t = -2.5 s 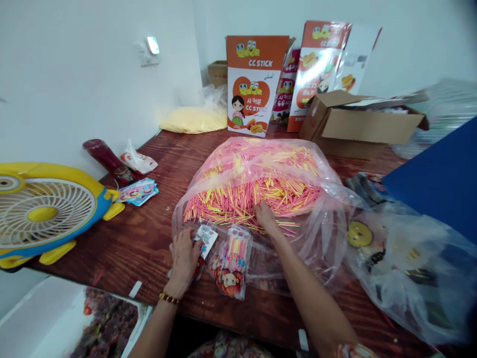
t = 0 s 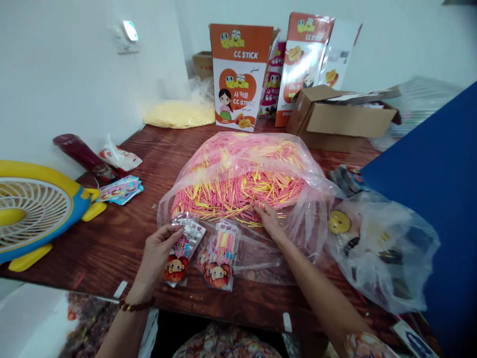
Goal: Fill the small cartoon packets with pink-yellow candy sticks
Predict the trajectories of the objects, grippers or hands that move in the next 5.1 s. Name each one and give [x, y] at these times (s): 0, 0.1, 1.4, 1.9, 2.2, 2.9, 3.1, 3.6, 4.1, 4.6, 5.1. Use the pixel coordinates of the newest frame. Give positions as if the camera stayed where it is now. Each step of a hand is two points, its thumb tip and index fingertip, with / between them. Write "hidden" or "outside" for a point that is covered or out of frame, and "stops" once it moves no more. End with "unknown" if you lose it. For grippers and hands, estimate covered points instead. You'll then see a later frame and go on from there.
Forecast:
cartoon candy packet: [183, 251] [185, 252] [206, 259] [208, 254] [207, 246] [207, 233] [208, 241] [209, 242] [218, 241] [225, 258] [224, 260]
bunch of pink-yellow candy sticks: [259, 205] [262, 204] [236, 204] [224, 216] [212, 221] [214, 218] [214, 223] [213, 225] [222, 225] [226, 244] [226, 245]
left hand: [185, 231]/[181, 230] [187, 231]/[184, 230] [214, 240]/[218, 243] [211, 235]/[216, 236] [210, 229]/[214, 226] [205, 221]/[211, 216] [211, 228]/[212, 219] [212, 233]/[213, 234] [217, 239]/[217, 236] [214, 250]/[211, 239] [202, 241]/[198, 232]
right hand: [256, 205]/[255, 207] [257, 204]/[256, 204] [234, 196]/[227, 199] [216, 214]/[212, 214] [211, 226]/[204, 208] [222, 211]/[226, 214] [222, 212]/[228, 216] [212, 229]/[215, 229] [222, 227]/[226, 229] [243, 225]/[243, 227] [246, 209]/[249, 209]

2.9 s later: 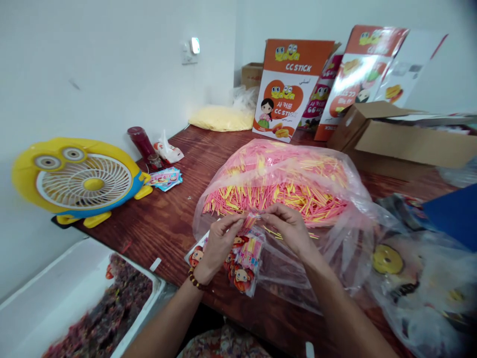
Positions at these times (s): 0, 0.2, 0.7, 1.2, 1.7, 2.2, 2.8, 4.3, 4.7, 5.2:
cartoon candy packet: [242, 234] [241, 242] [240, 243] [248, 245] [249, 263] stops
bunch of pink-yellow candy sticks: [250, 221] [249, 226] [245, 228] [253, 229] [251, 250] stops
left hand: [243, 222]/[247, 219] [248, 230]/[248, 222] [247, 235]/[246, 236] [248, 242]/[247, 239] [240, 252]/[238, 241] [231, 240]/[227, 231] [213, 235]/[211, 228] stops
right hand: [262, 216]/[264, 220] [261, 217]/[265, 222] [247, 231]/[248, 232] [256, 231]/[258, 234] [273, 235]/[272, 236] [275, 219]/[277, 220] [305, 237]/[305, 230] unknown

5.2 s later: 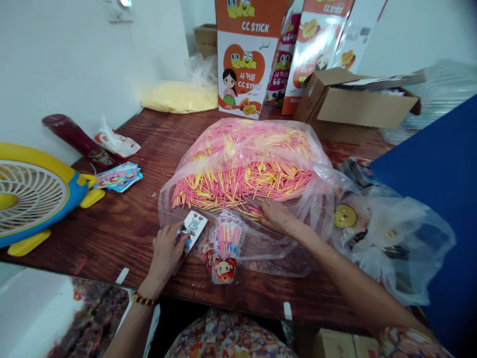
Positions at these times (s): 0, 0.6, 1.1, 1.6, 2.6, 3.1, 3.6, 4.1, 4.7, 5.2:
cartoon candy packet: [189, 236] [189, 236] [189, 236] [189, 236] [189, 240] [177, 255] [173, 273] [169, 266] [173, 261] [169, 254]
bunch of pink-yellow candy sticks: hidden hidden [265, 189] [263, 191] [264, 193] [259, 196] [249, 193] [235, 190] [215, 208] [207, 218]
left hand: [185, 233]/[184, 224] [185, 232]/[182, 224] [191, 228]/[186, 220] [191, 228]/[187, 219] [184, 223]/[185, 224] [185, 220]/[181, 224] [209, 225]/[204, 231] [202, 223]/[205, 230] [206, 222]/[210, 224] [202, 216]/[205, 213]
right hand: [263, 217]/[259, 206] [264, 198]/[265, 202] [259, 191]/[262, 192] [257, 193]/[257, 193] [260, 192]/[258, 193] [254, 191]/[252, 191] [214, 215]/[213, 218] [230, 185]/[226, 185] [211, 208]/[204, 200] [212, 214]/[211, 209]

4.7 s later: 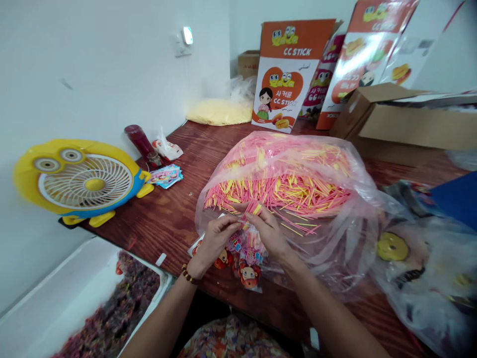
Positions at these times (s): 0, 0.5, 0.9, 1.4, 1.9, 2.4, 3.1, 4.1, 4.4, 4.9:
cartoon candy packet: [230, 246] [236, 236] [233, 234] [235, 234] [234, 239] [237, 238] stops
bunch of pink-yellow candy sticks: [252, 212] [243, 220] [238, 220] [239, 218] [239, 221] [240, 223] [240, 222] [241, 229] stops
left hand: [241, 224]/[243, 227] [238, 217]/[240, 216] [233, 214]/[237, 211] [233, 212]/[237, 211] [244, 232]/[242, 227] [244, 234]/[243, 228] [244, 238]/[243, 229] [245, 241]/[245, 237] stops
right hand: [248, 212]/[242, 203] [248, 217]/[246, 213] [250, 214]/[251, 216] [246, 214]/[245, 220] [250, 211]/[250, 215] [242, 224]/[244, 227] [242, 226]/[244, 227] [252, 211]/[258, 221] [258, 218]/[251, 223] [258, 219]/[256, 224]

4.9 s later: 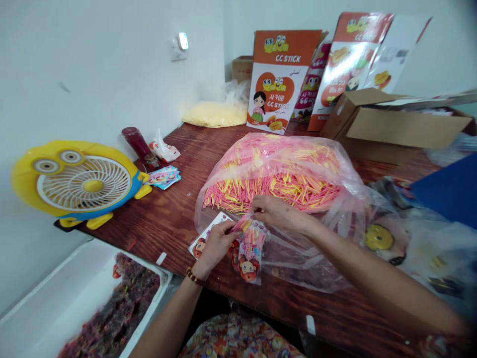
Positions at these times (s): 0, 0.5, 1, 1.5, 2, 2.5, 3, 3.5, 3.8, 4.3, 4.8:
cartoon candy packet: [237, 236] [235, 236] [234, 235] [230, 234] [235, 239] [241, 238] [252, 251] hidden hidden hidden hidden
bunch of pink-yellow candy sticks: [241, 225] [239, 224] [239, 223] [235, 222] [236, 223] [243, 225] [252, 239] hidden hidden hidden hidden
single yellow candy stick: hidden hidden [245, 213] [273, 198] hidden hidden hidden hidden hidden hidden hidden
stack of filled cartoon packets: [248, 255] [248, 255] [248, 255] [248, 255] [248, 255] [248, 255] [252, 255] [256, 247] [257, 249] [251, 243] [251, 238]
left hand: [243, 233]/[244, 234] [243, 232]/[242, 232] [242, 233]/[241, 232] [238, 232]/[238, 225] [242, 234]/[241, 227] [245, 232]/[243, 233] [247, 248]/[243, 229] [255, 247]/[245, 229] [256, 251]/[247, 237] [250, 249]/[239, 226] [252, 248]/[245, 228]
right hand: [256, 215]/[254, 219] [254, 215]/[254, 219] [248, 213]/[247, 214] [268, 184]/[272, 188] [238, 223]/[246, 229] [248, 219]/[250, 224] [258, 239]/[261, 245] [261, 250]/[265, 247] [261, 251]/[265, 247] [270, 230]/[271, 221] [248, 248]/[244, 231]

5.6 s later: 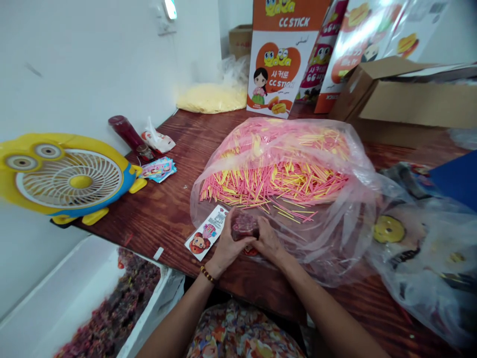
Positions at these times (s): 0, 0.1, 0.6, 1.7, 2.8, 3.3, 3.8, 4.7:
stack of filled cartoon packets: [245, 228] [245, 227] [245, 225] outside [103, 258] [89, 263] [92, 259] hidden
left hand: [253, 236]/[236, 208] [251, 233]/[238, 210] [250, 234]/[240, 216] [109, 309]/[116, 301] [123, 252]/[119, 253] [109, 250]/[111, 248] unknown
right hand: [245, 235]/[248, 220] [246, 233]/[248, 222] [249, 236]/[245, 223] [151, 291]/[129, 294] [155, 256]/[148, 245] [152, 256]/[147, 245] [152, 257]/[146, 246] [217, 287]/[207, 281]

